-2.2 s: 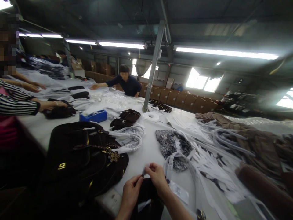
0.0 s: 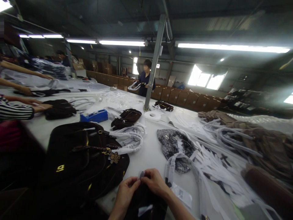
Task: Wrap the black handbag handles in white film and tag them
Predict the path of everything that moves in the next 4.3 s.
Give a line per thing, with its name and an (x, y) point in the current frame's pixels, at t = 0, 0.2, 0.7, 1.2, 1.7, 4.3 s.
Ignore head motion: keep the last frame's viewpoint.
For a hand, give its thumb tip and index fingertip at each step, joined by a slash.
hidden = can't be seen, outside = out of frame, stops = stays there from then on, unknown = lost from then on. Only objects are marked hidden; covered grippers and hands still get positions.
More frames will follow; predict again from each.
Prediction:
black handbag with film-wrapped handles: (152, 207) (153, 208) (153, 206) (155, 207) (156, 209) (162, 218)
left hand: (141, 180)/(141, 180) (142, 180)/(141, 183) (142, 180)/(143, 180) (141, 183)/(143, 181) (142, 188)/(146, 183) (146, 185)/(145, 187)
right hand: (144, 180)/(142, 183) (144, 180)/(143, 183) (145, 178)/(144, 180) (146, 179)/(144, 182) (145, 178)/(146, 183) (181, 212)/(180, 219)

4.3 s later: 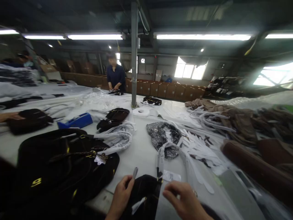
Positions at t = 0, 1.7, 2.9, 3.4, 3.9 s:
black handbag with film-wrapped handles: (153, 202) (137, 188) (147, 196) (145, 200) (144, 198)
right hand: (165, 192)/(166, 198) (137, 177)/(139, 182) (144, 169)/(140, 165) (135, 174)/(133, 174) (136, 173)/(135, 175)

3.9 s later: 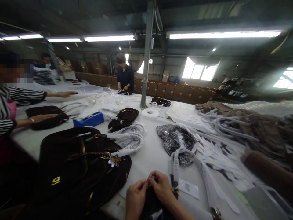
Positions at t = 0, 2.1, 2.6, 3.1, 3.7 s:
black handbag with film-wrapped handles: (160, 209) outside (177, 203) (174, 212) outside
right hand: (150, 179)/(149, 181) outside/(230, 219) (210, 202)/(217, 209) outside outside

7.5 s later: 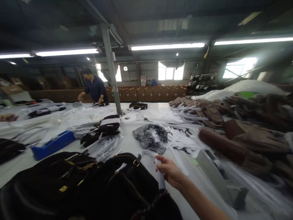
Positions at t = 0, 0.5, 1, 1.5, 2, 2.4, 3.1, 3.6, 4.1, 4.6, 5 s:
black handbag with film-wrapped handles: (130, 193) (151, 204) (150, 209) (148, 206) (149, 202) (150, 202) (161, 219) (156, 208) (161, 199) (161, 201) (153, 203)
right hand: (155, 165)/(157, 157) (170, 159)/(173, 158) (162, 165)/(163, 164) (166, 159)/(163, 158) (162, 163)/(164, 161) (172, 161)/(168, 157) (180, 153)/(179, 160) (161, 144)/(167, 155) (159, 157)/(165, 163) (175, 161)/(176, 166) (163, 143)/(164, 148)

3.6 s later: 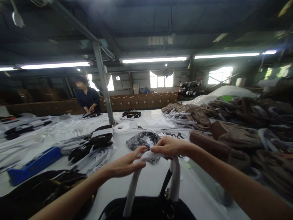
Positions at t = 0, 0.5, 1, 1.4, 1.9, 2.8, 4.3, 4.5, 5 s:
black handbag with film-wrapped handles: (146, 210) (151, 200) (154, 206) (145, 208) (140, 208) (155, 207) (157, 173) (156, 169) (154, 173)
white tie strip: hidden hidden hidden hidden hidden hidden (177, 169) (178, 168) (175, 153)
right hand: (149, 149)/(156, 159) (148, 162)/(155, 167) (164, 164)/(167, 169) (152, 148)/(154, 154) (160, 139)/(163, 147) (155, 169)/(159, 169) (172, 162)/(174, 162) (172, 161)/(173, 162) (175, 147)/(172, 150)

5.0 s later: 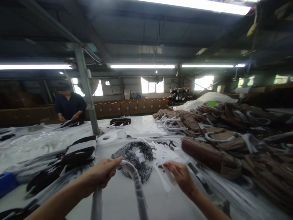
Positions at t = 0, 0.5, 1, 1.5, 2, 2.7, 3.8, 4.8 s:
black handbag with film-wrapped handles: (141, 207) outside outside outside (89, 219) (118, 219) outside outside
white tie strip: (167, 172) (129, 183) (123, 173) (114, 172) (111, 163) (121, 159) (111, 159) (132, 150)
right hand: (167, 165)/(163, 168) (124, 189)/(123, 190) (124, 197)/(126, 193) (118, 199)/(113, 199) (112, 162)/(116, 163) (119, 156)/(124, 165) (113, 175)/(116, 177) (130, 182)/(121, 158)

